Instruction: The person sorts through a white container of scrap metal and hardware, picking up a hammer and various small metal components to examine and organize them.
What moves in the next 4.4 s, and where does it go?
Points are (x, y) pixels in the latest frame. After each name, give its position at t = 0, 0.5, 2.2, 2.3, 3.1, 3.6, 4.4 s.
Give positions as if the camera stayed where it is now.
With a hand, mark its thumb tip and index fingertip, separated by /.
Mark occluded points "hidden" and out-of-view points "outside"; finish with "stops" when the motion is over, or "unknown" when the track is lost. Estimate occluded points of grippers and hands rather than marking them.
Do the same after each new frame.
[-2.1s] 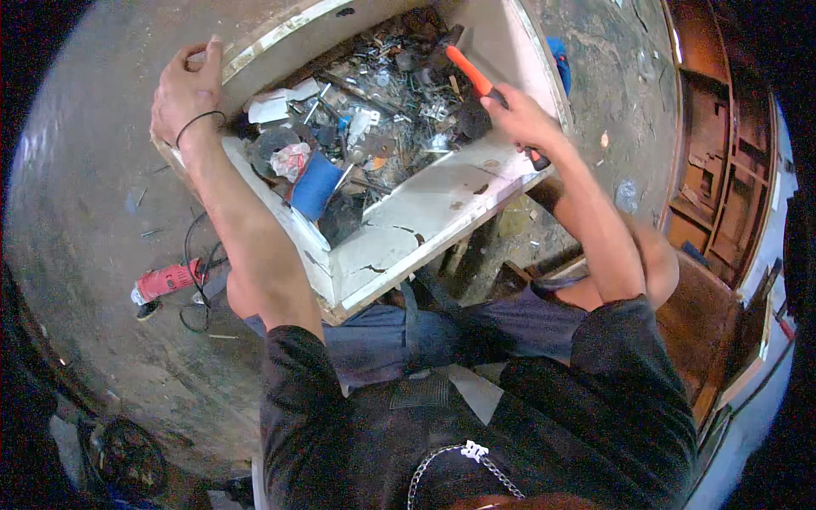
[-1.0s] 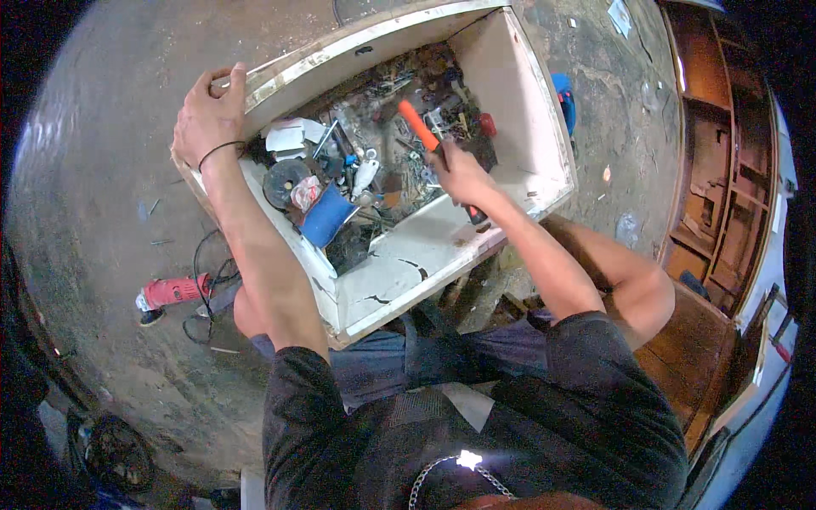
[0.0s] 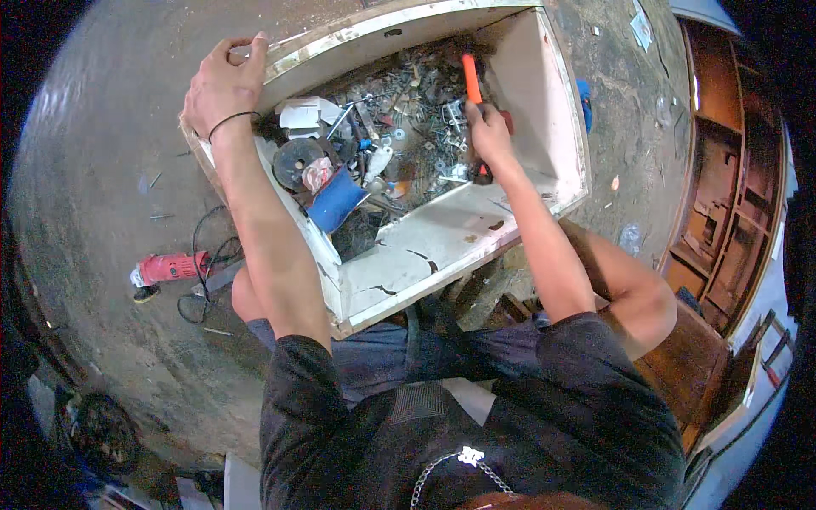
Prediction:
hammer with orange and black handle: (477, 111) (464, 139) (444, 146) (434, 154) (480, 118) (450, 124) (443, 123)
right hand: (466, 104)/(470, 114) (455, 137)/(460, 146) (438, 143)/(441, 155) (424, 155)/(428, 164) (472, 112)/(473, 122) (446, 124)/(458, 114) (436, 131)/(450, 111)

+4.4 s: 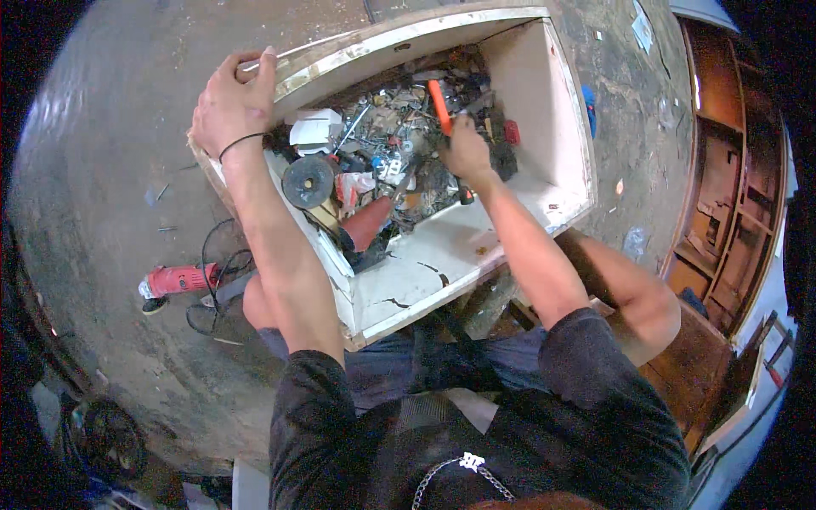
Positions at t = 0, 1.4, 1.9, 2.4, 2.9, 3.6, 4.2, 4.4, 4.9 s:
hammer with orange and black handle: (449, 133) (423, 182) (469, 129) (497, 120) (438, 180) (451, 153) (443, 138) (402, 180) (500, 114)
right hand: (443, 141)/(456, 120) (421, 185)/(423, 154) (463, 140)/(475, 107) (490, 123)/(497, 96) (436, 184)/(436, 158) (448, 160)/(445, 129) (440, 137)/(444, 121) (398, 179)/(397, 156) (496, 123)/(502, 99)

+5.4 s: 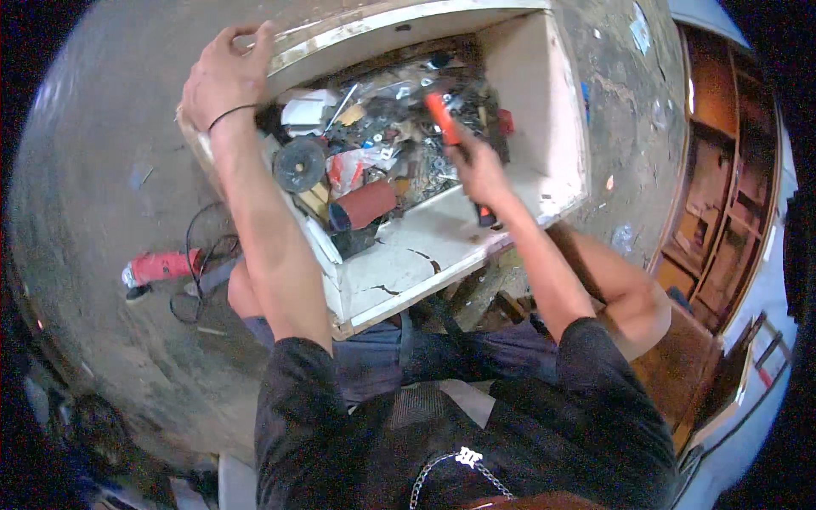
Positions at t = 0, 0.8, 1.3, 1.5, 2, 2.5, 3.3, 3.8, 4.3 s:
hammer with orange and black handle: (458, 148) (410, 183) (447, 181) (400, 194) (450, 160) (355, 231) (411, 191) (383, 194) (470, 178)
crumpled white and red plastic bag: (353, 167) (353, 167) (353, 167) (353, 167) (353, 167) (311, 198) (293, 180) stops
right hand: (448, 153)/(450, 129) (413, 186)/(411, 152) (443, 191)/(438, 167) (406, 211)/(399, 173) (443, 165)/(447, 137) (368, 239)/(356, 195) (419, 199)/(414, 165) (382, 204)/(383, 168) (468, 182)/(468, 155)

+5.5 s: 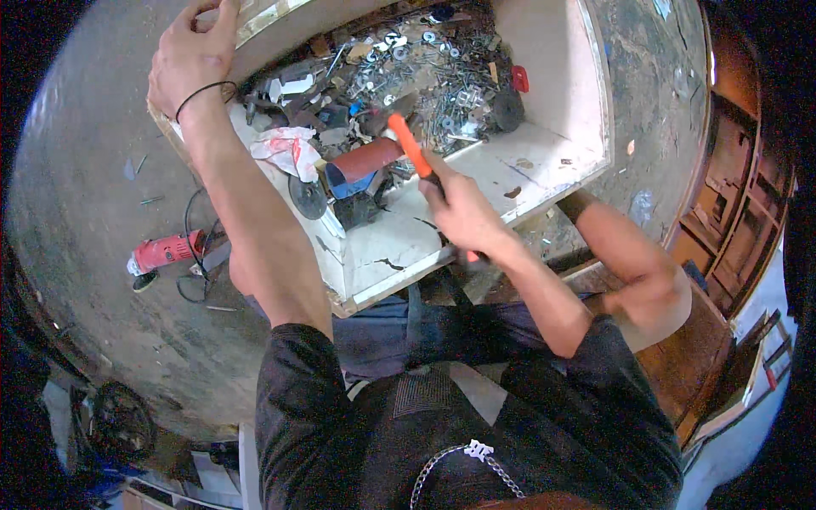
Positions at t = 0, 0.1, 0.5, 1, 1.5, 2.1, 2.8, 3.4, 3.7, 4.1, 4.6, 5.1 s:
hammer with orange and black handle: (430, 178) (424, 192) (479, 146) (499, 167) (432, 163) (429, 149) (479, 165) (532, 146) (528, 164) (471, 182) (540, 133) (562, 125)
curled blue and reddish-brown sandpaper: (363, 163) (357, 179) (366, 170) stops
right hand: (423, 187)/(424, 154) (426, 194)/(423, 164) (474, 156)/(480, 121) (494, 171)/(491, 146) (431, 173)/(430, 143) (427, 153)/(423, 127) (476, 170)/(471, 148) (528, 147)/(525, 128) (522, 170)/(518, 155) (471, 190)/(469, 178) (543, 137)/(539, 120) (559, 130)/(555, 115)

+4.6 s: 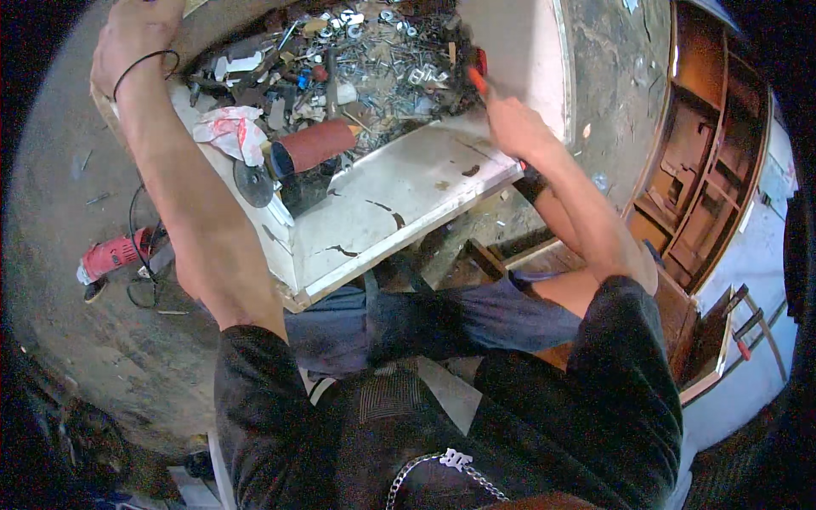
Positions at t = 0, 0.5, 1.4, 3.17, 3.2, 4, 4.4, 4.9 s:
hammer with orange and black handle: (497, 112) (521, 104) (481, 124) (418, 131) (415, 132) (384, 149) (456, 131) (426, 134)
right hand: (500, 116)/(496, 100) (518, 108)/(514, 94) (487, 133)/(488, 128) (419, 148)/(421, 126) (412, 148)/(415, 125) (391, 152)/(384, 125) (451, 137)/(451, 109) (434, 142)/(432, 117)

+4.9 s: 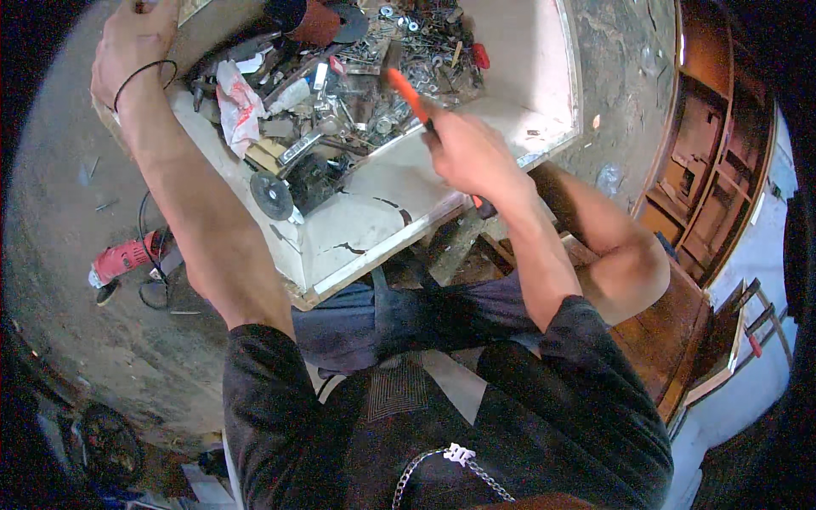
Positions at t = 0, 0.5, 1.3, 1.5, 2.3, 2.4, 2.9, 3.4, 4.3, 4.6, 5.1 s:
hammer with orange and black handle: (431, 129) (436, 140) (460, 146) (426, 161) (421, 145) (417, 129) (453, 144) (448, 132) (440, 113) (415, 75) (394, 64)
right hand: (439, 136)/(437, 112) (439, 151)/(439, 135) (463, 156)/(464, 141) (430, 167)/(428, 144) (420, 156)/(411, 133) (422, 142)/(408, 112) (455, 150)/(451, 134) (450, 144)/(441, 119) (444, 117)/(440, 89) (428, 101)/(422, 78) (373, 109)/(373, 104)

